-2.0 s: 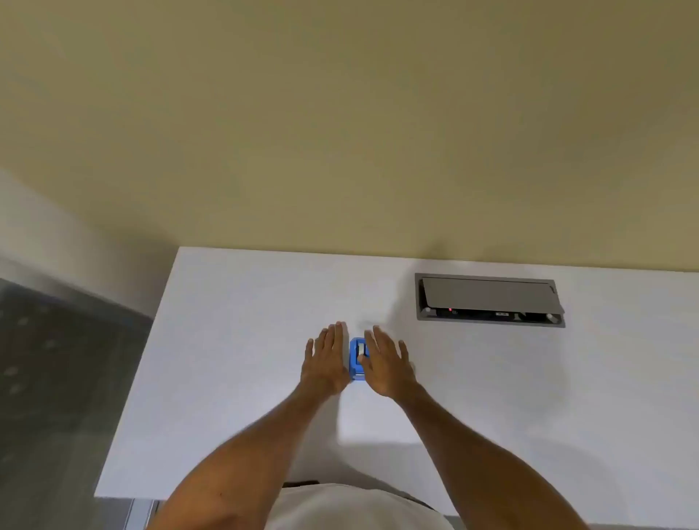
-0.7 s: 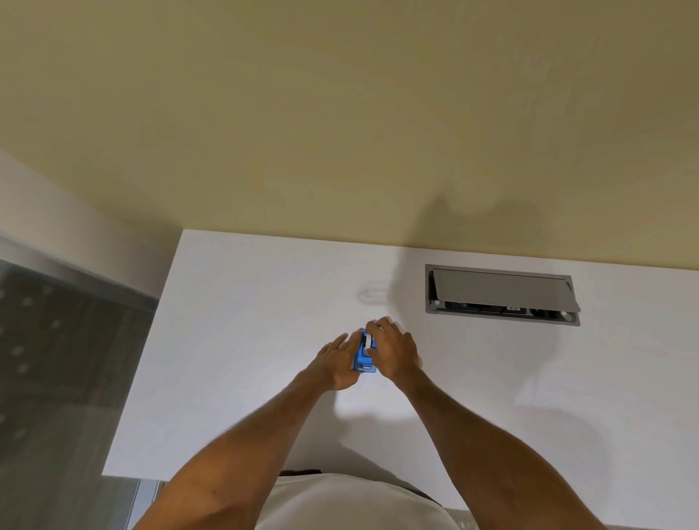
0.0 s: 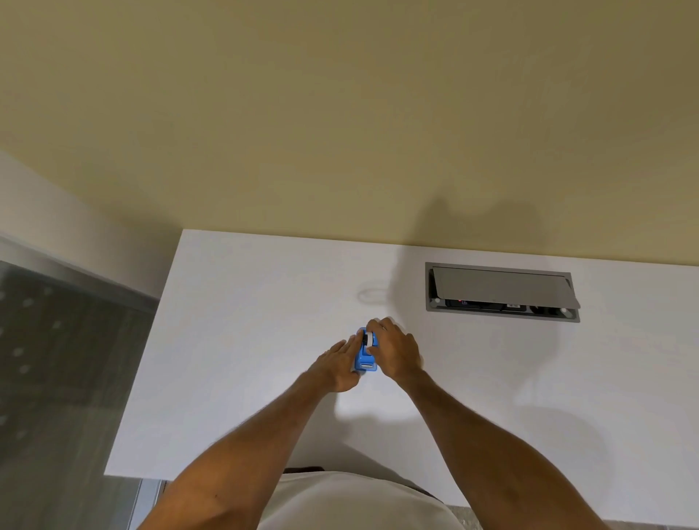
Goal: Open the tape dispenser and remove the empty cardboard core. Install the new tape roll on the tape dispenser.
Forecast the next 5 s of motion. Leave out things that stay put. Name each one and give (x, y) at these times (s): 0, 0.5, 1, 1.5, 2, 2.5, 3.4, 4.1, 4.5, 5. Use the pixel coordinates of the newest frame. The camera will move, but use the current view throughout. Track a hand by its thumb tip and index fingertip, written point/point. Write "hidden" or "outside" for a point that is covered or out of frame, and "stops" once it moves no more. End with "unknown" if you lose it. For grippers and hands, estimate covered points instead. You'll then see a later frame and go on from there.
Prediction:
empty white cardboard core: (369, 340) (370, 340) (365, 338) (361, 343) (359, 340) (356, 339) (351, 335) (326, 328) (319, 328) (319, 330)
left hand: (363, 370)/(358, 329) (363, 372)/(362, 329) (350, 338)/(360, 327) (360, 339)/(360, 344) (356, 338)/(362, 339) (347, 338)/(358, 338) (350, 329)/(364, 334) (334, 331)/(325, 322) (327, 331)/(321, 321) (326, 340)/(314, 323)

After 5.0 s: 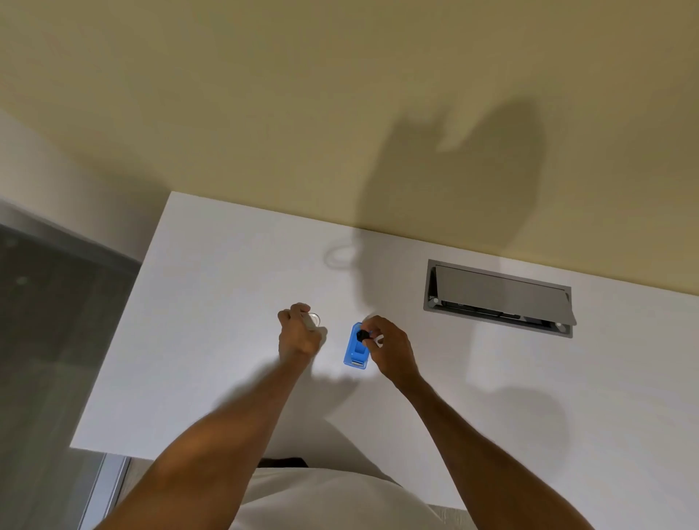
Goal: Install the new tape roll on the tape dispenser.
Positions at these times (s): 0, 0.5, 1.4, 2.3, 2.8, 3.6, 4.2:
clear tape roll: hidden hidden (406, 361) (404, 357) (397, 344) (371, 334) (370, 334)
left hand: (320, 332)/(309, 313) (347, 332)/(356, 325) (366, 344)/(366, 341) (365, 346)/(363, 342) (362, 346)/(360, 347) (362, 334)/(362, 331) (363, 334)/(366, 330)
right hand: (370, 340)/(369, 333) (378, 337)/(374, 331) (410, 372)/(414, 345) (403, 368)/(412, 351) (389, 360)/(402, 347) (373, 353)/(382, 327) (374, 351)/(382, 329)

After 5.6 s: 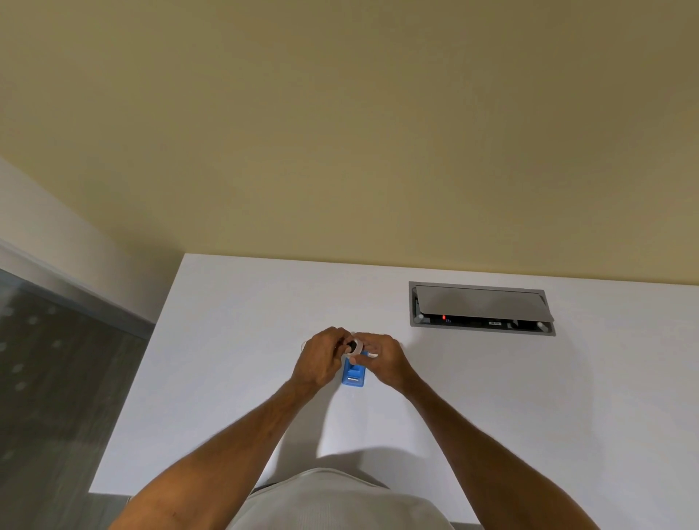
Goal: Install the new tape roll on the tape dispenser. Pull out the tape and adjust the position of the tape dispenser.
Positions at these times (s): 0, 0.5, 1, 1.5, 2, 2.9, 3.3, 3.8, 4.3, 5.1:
left hand: (341, 343)/(347, 341) (347, 345)/(345, 348) (341, 370)/(339, 346) (343, 379)/(346, 377) (345, 382)/(348, 386) (351, 373)/(348, 350) (354, 364)/(353, 342) (356, 360)/(352, 344) (357, 354)/(354, 344) (355, 353)/(353, 343)

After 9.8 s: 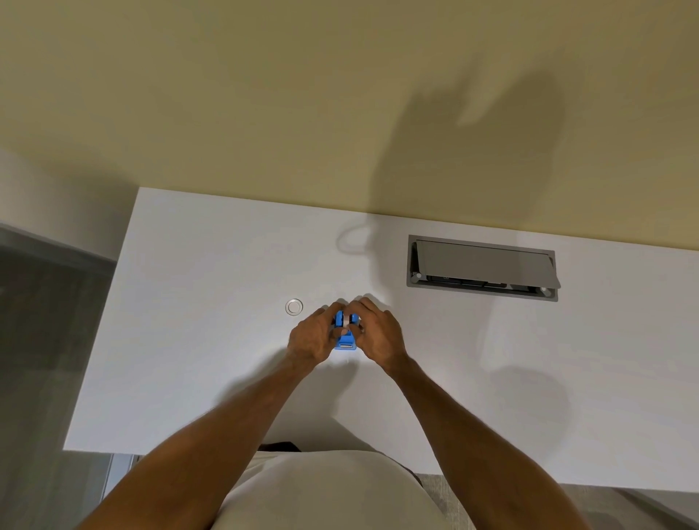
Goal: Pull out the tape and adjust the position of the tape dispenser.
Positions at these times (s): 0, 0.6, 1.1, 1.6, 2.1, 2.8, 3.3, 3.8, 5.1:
left hand: (346, 323)/(344, 303) (344, 324)/(343, 303) (329, 327)/(341, 306) (334, 327)/(342, 307) (329, 328)/(340, 306) (328, 317)/(343, 306) (326, 319)/(340, 312) (325, 324)/(336, 312) (325, 337)/(334, 310)
right hand: (344, 324)/(350, 306) (344, 328)/(353, 305) (342, 329)/(351, 303) (342, 323)/(349, 301) (343, 324)/(350, 306) (344, 332)/(350, 306) (357, 319)/(363, 328) (334, 320)/(352, 314) (345, 326)/(352, 305)

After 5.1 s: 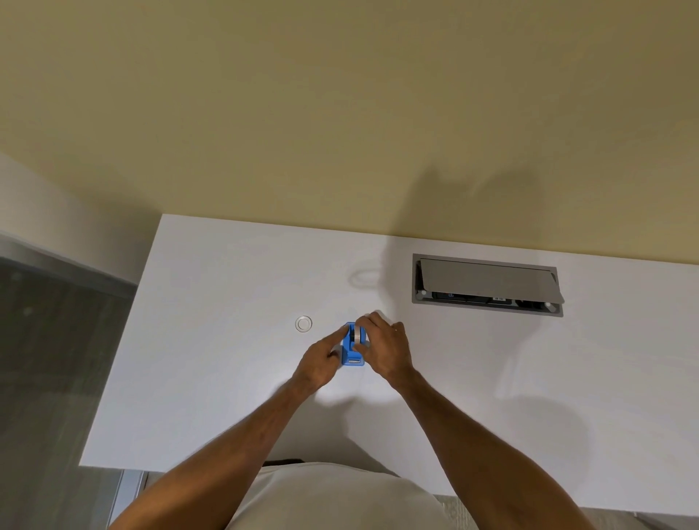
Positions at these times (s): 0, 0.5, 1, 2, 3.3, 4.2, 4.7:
left hand: (333, 350)/(342, 325) (334, 348)/(342, 325) (349, 348)/(356, 324) (355, 339)/(354, 323) (345, 350)/(352, 324) (350, 351)/(353, 322) (348, 359)/(350, 321)
right hand: (353, 339)/(360, 319) (353, 338)/(359, 317) (354, 338)/(360, 319) (351, 325)/(360, 322) (363, 333)/(358, 350) (353, 350)/(354, 353) (354, 355)/(355, 361)

